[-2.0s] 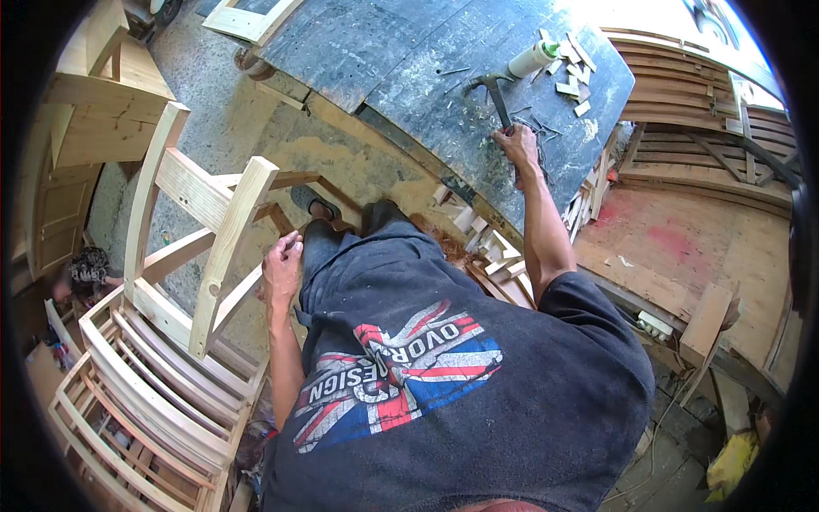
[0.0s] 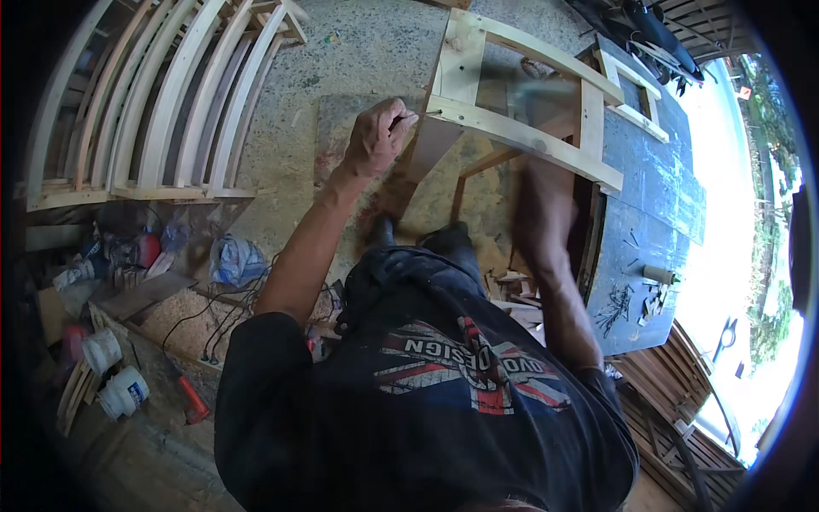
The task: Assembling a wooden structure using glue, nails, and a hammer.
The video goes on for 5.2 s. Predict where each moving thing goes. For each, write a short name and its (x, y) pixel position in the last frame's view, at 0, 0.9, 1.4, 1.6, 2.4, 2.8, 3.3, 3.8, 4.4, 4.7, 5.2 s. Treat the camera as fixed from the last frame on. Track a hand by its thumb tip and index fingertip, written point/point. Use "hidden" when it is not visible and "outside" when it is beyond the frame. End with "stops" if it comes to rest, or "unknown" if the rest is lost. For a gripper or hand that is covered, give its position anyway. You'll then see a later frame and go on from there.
claw hammer: (543, 122) (621, 132) (555, 125) (658, 161) (647, 173) (636, 154) (663, 147) (752, 207) (699, 136) (670, 134) (720, 161)
long metal nail: (417, 114) (438, 111) (440, 112) (446, 93) (563, 111) (560, 111) (561, 103) (556, 104) (561, 103) (564, 102) (560, 109)
left hand: (412, 118)/(400, 118) (426, 113)/(417, 108) (427, 115)/(416, 112) (433, 95)/(423, 94) (558, 108)/(546, 103) (553, 109)/(542, 103) (556, 99)/(543, 93) (552, 103)/(539, 96) (542, 79)/(532, 84) (558, 98)/(546, 93) (554, 105)/(542, 100)
right hand: (533, 197)/(529, 169) (607, 202)/(622, 172) (553, 182)/(563, 160) (619, 194)/(632, 174) (638, 201)/(645, 187) (636, 186)/(634, 165) (658, 177)/(664, 159) (710, 183)/(700, 166) (684, 165)/(691, 145) (664, 165)/(669, 147) (675, 162)/(684, 136)

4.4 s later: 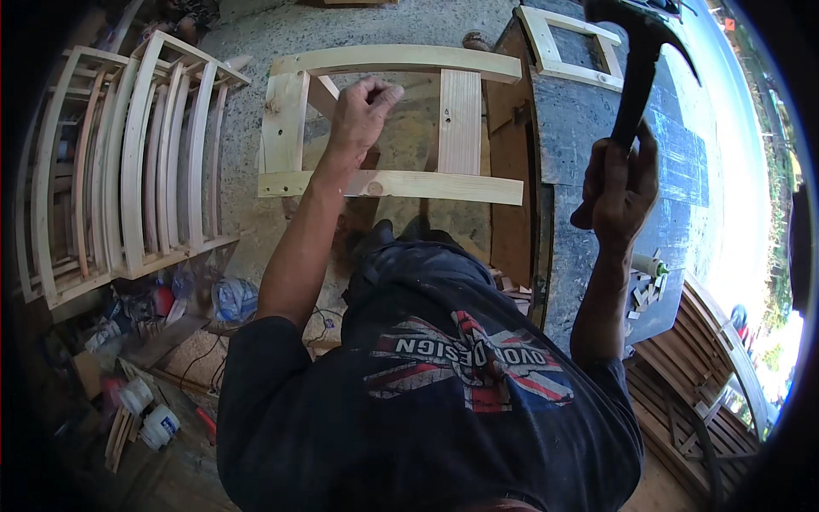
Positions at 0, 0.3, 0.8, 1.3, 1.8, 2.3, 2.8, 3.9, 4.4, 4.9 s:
claw hammer: (635, 92) (588, 100) (673, 129) (552, 68) (415, 3) (318, 57) (353, 1) (376, 35) (349, 14) (314, 64)
long metal nail: (429, 107) (430, 106) (433, 113) (336, 62) (300, 69) (307, 73) (306, 70) (285, 73) (302, 72) (305, 73)
left hand: (396, 89)/(390, 97) (418, 105)/(405, 104) (422, 113)/(408, 111) (322, 73)/(315, 80) (297, 76)/(285, 81) (294, 81)/(289, 85) (302, 77)/(291, 80) (286, 77)/(283, 84) (296, 83)/(288, 83) (295, 85)/(290, 87)
right hand: (612, 147)/(625, 110) (582, 153)/(594, 119) (582, 152)/(596, 102) (553, 126)/(556, 95) (455, 59)/(457, 22) (353, 63)/(351, 44) (390, 45)/(393, 19) (408, 79)/(411, 55) (397, 58)/(396, 24) (378, 60)/(369, 29)

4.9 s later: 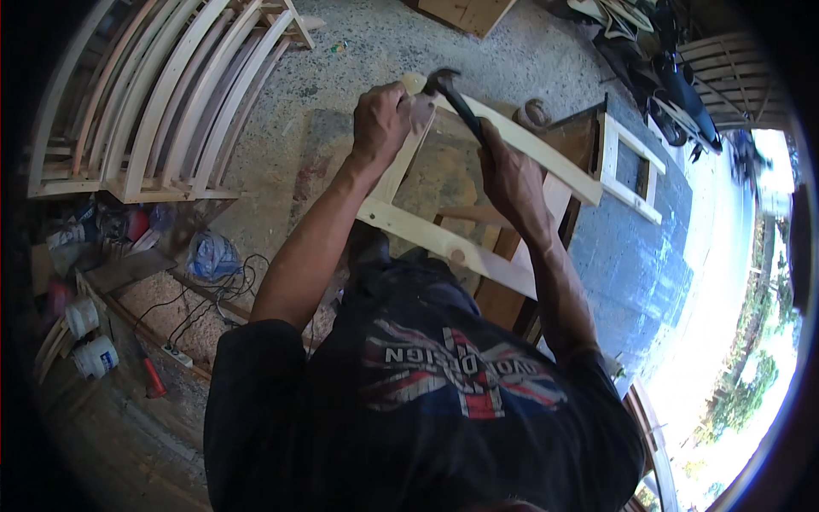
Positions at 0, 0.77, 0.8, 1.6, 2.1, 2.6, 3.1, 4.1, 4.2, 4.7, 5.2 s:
claw hammer: (466, 115) (561, 52) (569, 48) (554, 88) (621, 264) (573, 344) (589, 305) stops
wooden frame with long legs: (463, 186) (463, 186) (463, 186) (463, 186) (463, 186) (419, 163) (414, 231) (413, 179) (416, 163) (399, 144) (378, 158)
long metal nail: (422, 96) (401, 89) (403, 88) (400, 86) hidden hidden hidden hidden hidden hidden hidden
left hand: (407, 102)/(401, 102) (392, 97)/(388, 98) (392, 98)/(388, 97) (399, 89)/(394, 94) (476, 151)/(479, 102) (396, 95)/(403, 64) (393, 121)/(386, 98) (345, 156)/(339, 145) (331, 154)/(324, 142) (331, 172)/(325, 147) (316, 178)/(316, 164)
right hand: (515, 142)/(523, 110) (550, 121)/(561, 81) (557, 114)/(570, 73) (521, 135)/(528, 114) (592, 277)/(594, 280) (562, 346)/(567, 350) (571, 268)/(575, 266) (514, 159)/(523, 147) (530, 150)/(549, 133) (488, 170)/(496, 161) (436, 178)/(445, 172)

